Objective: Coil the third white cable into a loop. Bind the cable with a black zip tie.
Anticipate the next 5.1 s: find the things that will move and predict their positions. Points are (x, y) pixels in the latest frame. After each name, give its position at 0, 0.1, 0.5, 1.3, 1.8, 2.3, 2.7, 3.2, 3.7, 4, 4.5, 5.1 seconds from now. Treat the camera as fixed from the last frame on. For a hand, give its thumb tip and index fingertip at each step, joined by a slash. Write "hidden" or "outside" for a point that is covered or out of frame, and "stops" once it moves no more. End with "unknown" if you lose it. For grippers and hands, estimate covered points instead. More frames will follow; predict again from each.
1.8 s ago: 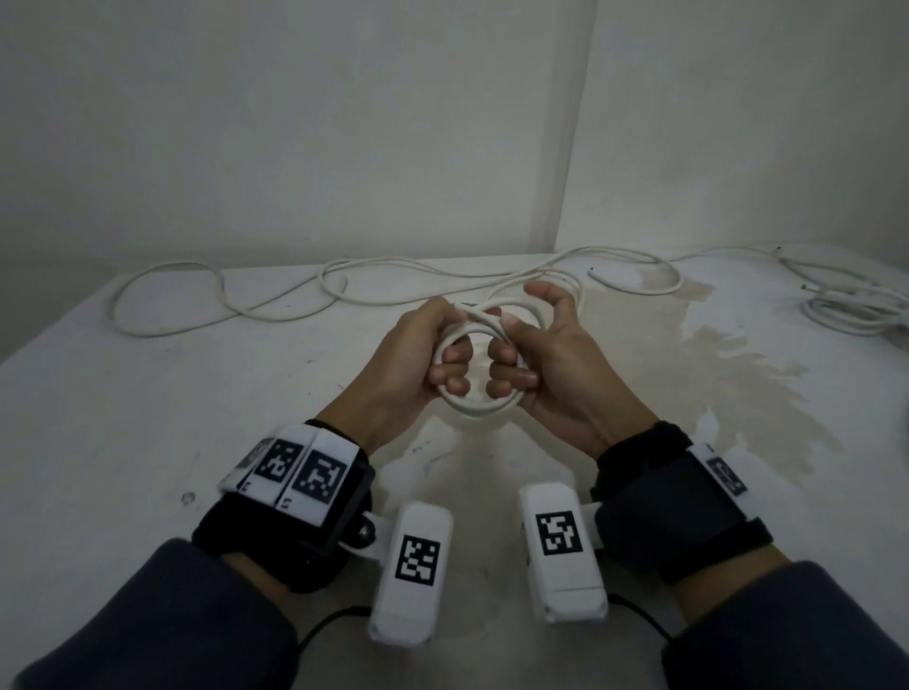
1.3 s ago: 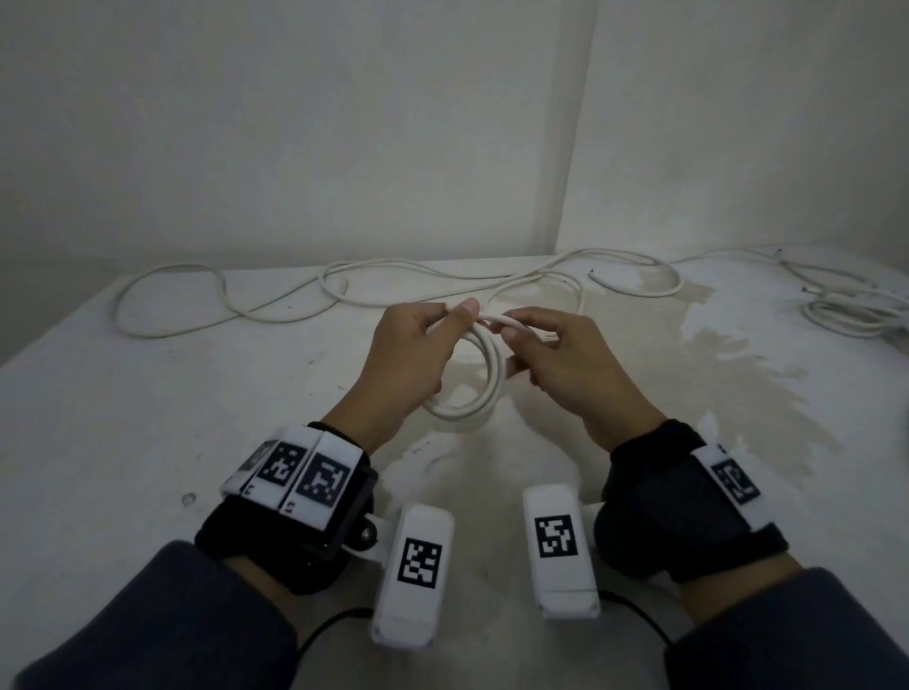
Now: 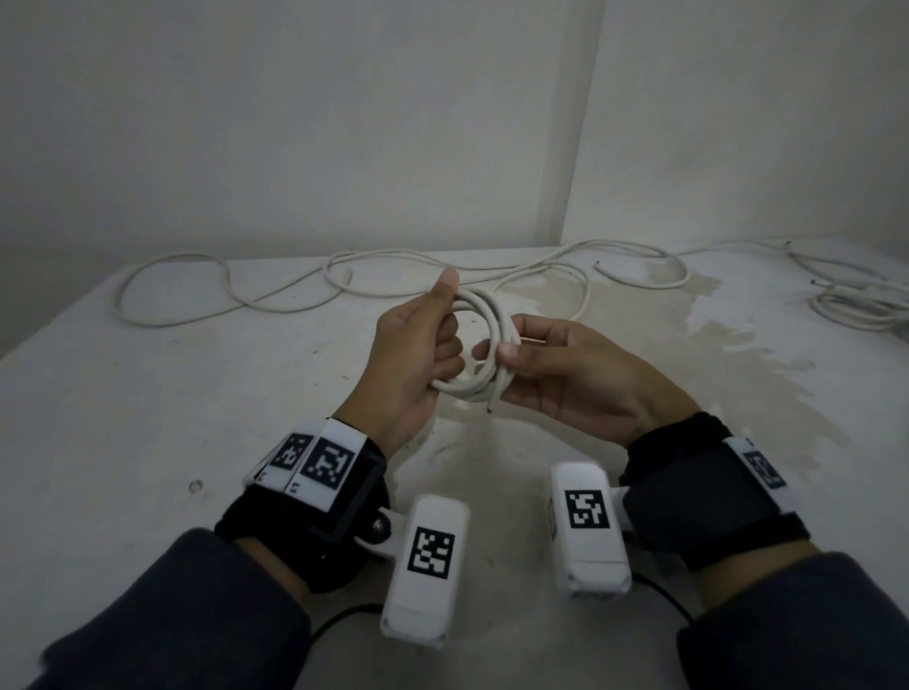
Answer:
short white cable: (473, 344) (474, 345) (475, 340) (499, 373) (492, 369) (484, 353) (488, 348) (497, 377) (498, 391) (527, 407) (628, 393) (626, 402)
left hand: (454, 273)/(443, 316) (456, 276)/(449, 323) (440, 290)/(459, 311) (484, 313)/(484, 328) (476, 314)/(491, 311) (460, 300)/(486, 298) (457, 296)/(479, 291) (477, 321)/(478, 335) (491, 321)/(485, 366) (519, 334)/(517, 377) (610, 325)/(609, 366) (610, 330)/(610, 371)
right hand: (497, 353)/(480, 337) (489, 352)/(459, 332) (494, 323)/(471, 325) (521, 335)/(516, 321) (504, 321)/(500, 319) (537, 307)/(534, 301) (504, 332)/(523, 327) (505, 351)/(531, 345) (505, 367)/(537, 350) (542, 375)/(550, 367) outside (874, 411)/(908, 407)

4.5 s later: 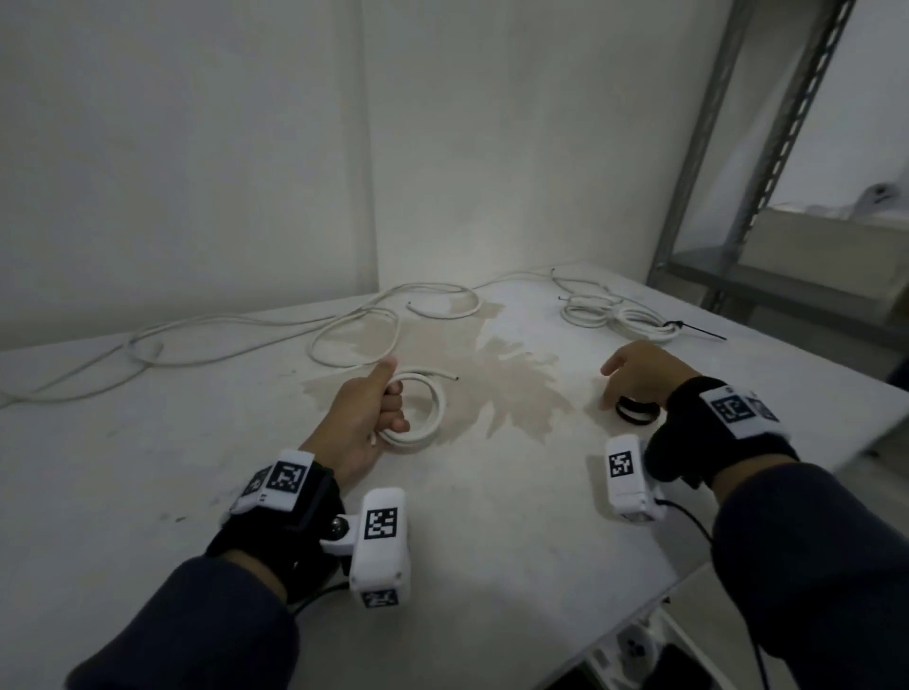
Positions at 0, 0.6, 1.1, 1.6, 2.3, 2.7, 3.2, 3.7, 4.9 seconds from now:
short white cable: (412, 407) (412, 415) (404, 416) (288, 441) (288, 446) (289, 448) (291, 443) (299, 442) (301, 440)
black zip tie: (632, 410) (595, 384) (503, 313) (275, 368) (280, 393) (274, 401) (273, 381) (283, 396) (292, 391)
left hand: (392, 355)/(390, 388) (393, 359)/(393, 392) (387, 361)/(384, 394) (278, 375)/(273, 411) (282, 382)/(294, 405) (285, 387)/(302, 397) (284, 377)/(295, 394) (289, 374)/(310, 390) (284, 376)/(313, 377)
right hand: (603, 405)/(608, 381) (583, 384)/(602, 376) (510, 317)/(512, 319) (288, 375)/(296, 357) (285, 418)/(286, 406) (284, 419)/(287, 408) (298, 349)/(276, 345) (299, 382)/(270, 358) (297, 368)/(278, 363)

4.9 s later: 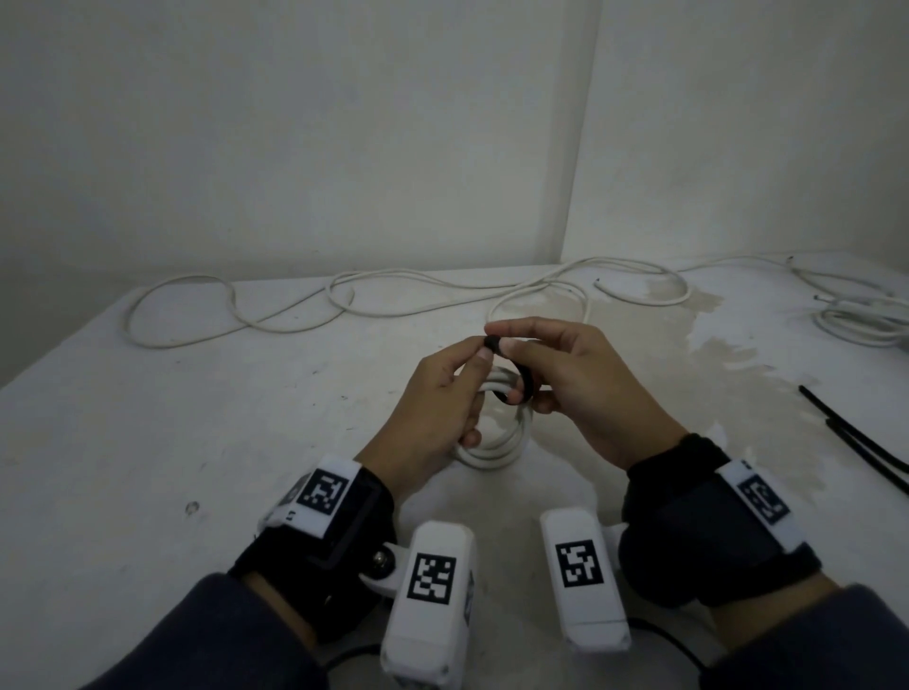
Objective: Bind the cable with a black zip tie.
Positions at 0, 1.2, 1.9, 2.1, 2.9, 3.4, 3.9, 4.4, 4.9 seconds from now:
short white cable: (493, 423) (495, 423) (495, 424) (495, 424) (506, 432) (535, 461) (488, 434) (518, 437) (515, 448)
black zip tie: (517, 374) (517, 376) (516, 376) (517, 377) (528, 380) (562, 385) (510, 347) (548, 338) (558, 356)
left hand: (484, 348)/(514, 354) (489, 347)/(520, 355) (488, 347)/(517, 356) (488, 347)/(518, 353) (510, 350)/(537, 361) (544, 383)/(573, 411) (476, 353)/(496, 381) (539, 371)/(516, 390) (545, 377)/(534, 403)
right hand: (502, 342)/(483, 333) (502, 350)/(488, 339) (498, 356)/(488, 336) (497, 352)/(488, 335) (509, 328)/(507, 326) (561, 330)/(562, 336) (512, 333)/(509, 330) (530, 346)/(527, 341) (531, 359)/(534, 355)

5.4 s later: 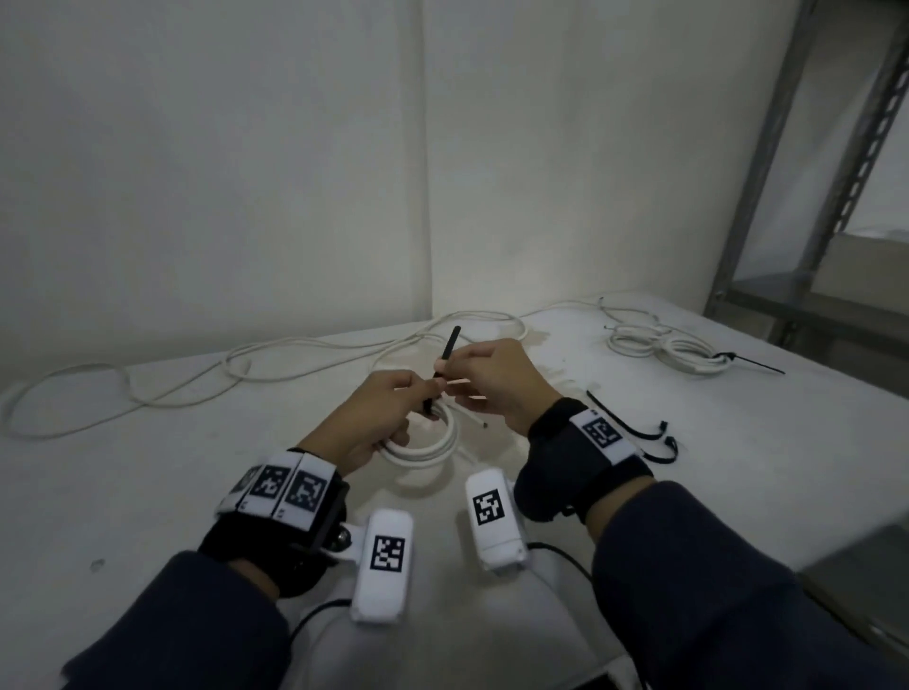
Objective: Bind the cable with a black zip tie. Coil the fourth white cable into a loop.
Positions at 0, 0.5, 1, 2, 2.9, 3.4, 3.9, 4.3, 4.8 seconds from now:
short white cable: (422, 432) (527, 393) (626, 360) stops
black zip tie: (442, 366) (527, 340) (653, 346) stops
white cable: (423, 329) (423, 329) (423, 329) (423, 329) (423, 329) (423, 329) (423, 329) (424, 342) (486, 367)
long white cable: (170, 404) (170, 404) (387, 366) (368, 421) (281, 530) (309, 530) (362, 416) (275, 519) (275, 519)
left hand: (441, 377)/(432, 401) (527, 340)/(526, 364) (445, 380)/(444, 377) (347, 370)/(351, 369) (243, 429)/(208, 408) (352, 442)/(368, 447) (397, 454)/(402, 428) (358, 405)/(358, 393) (454, 330)/(464, 371)
right hand: (435, 366)/(437, 371) (540, 378)/(535, 378) (644, 361)/(647, 365) (444, 453)/(420, 450) (395, 450)/(412, 432) (377, 433)/(372, 420) (481, 372)/(487, 362) (475, 333)/(475, 335) (499, 278)/(488, 277)

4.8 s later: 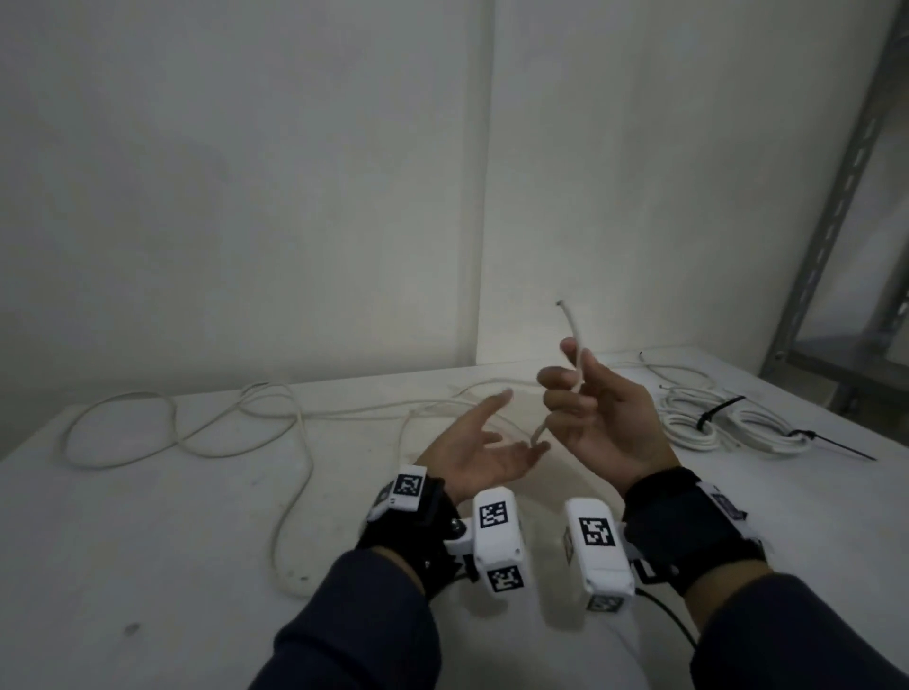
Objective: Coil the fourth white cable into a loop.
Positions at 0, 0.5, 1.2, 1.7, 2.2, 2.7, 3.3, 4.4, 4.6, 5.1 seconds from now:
white cable: (540, 431) (475, 431) (334, 464) (388, 494) (332, 496) (360, 481) (396, 501) (374, 462) (381, 461) (415, 474)
left hand: (513, 394)/(516, 434) (360, 353)/(367, 350) (223, 362)/(237, 375) (370, 482)/(372, 541) (310, 453)/(323, 441) (390, 488)/(397, 487) (389, 478)/(378, 468) (355, 448)/(353, 453) (374, 450)/(378, 458) (365, 442)/(375, 455)
right hand: (576, 352)/(562, 348) (642, 417)/(632, 403) (485, 405)/(477, 405) (463, 424)/(466, 406) (431, 428)/(423, 424) (400, 471)/(415, 478) (412, 428)/(394, 437) (390, 454)/(389, 454) (405, 434)/(401, 448) (475, 428)/(459, 453)

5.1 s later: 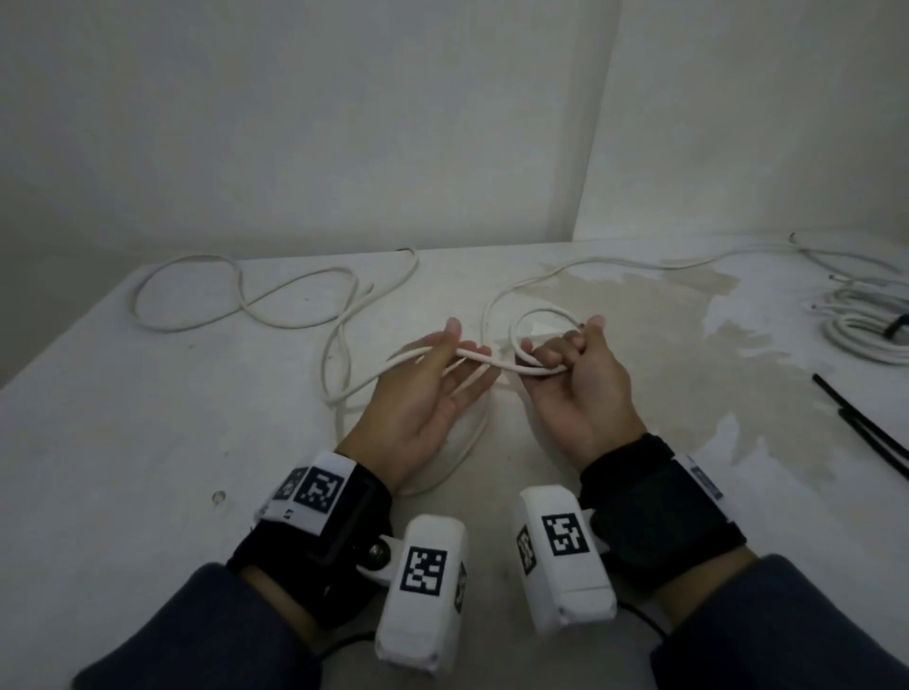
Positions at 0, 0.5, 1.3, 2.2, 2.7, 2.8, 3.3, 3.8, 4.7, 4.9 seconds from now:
white cable: (497, 361) (556, 357) (491, 392) (488, 382) (507, 344) (513, 355) (501, 340) (535, 333) (510, 356) (507, 360)
left hand: (458, 321)/(470, 337) (494, 348)/(500, 363) (464, 306)/(483, 320) (491, 290)/(498, 370) (522, 320)/(516, 324) (538, 335)/(537, 332) (498, 280)/(505, 306) (496, 363)/(502, 364) (476, 324)/(511, 342) (472, 344)/(510, 342)
right hand: (595, 313)/(577, 343) (682, 332)/(664, 345) (484, 330)/(515, 356) (489, 353)/(480, 340) (486, 362)/(472, 294) (505, 348)/(500, 311) (525, 274)/(537, 331) (589, 283)/(584, 317) (524, 308)/(533, 330) (513, 306)/(531, 335)

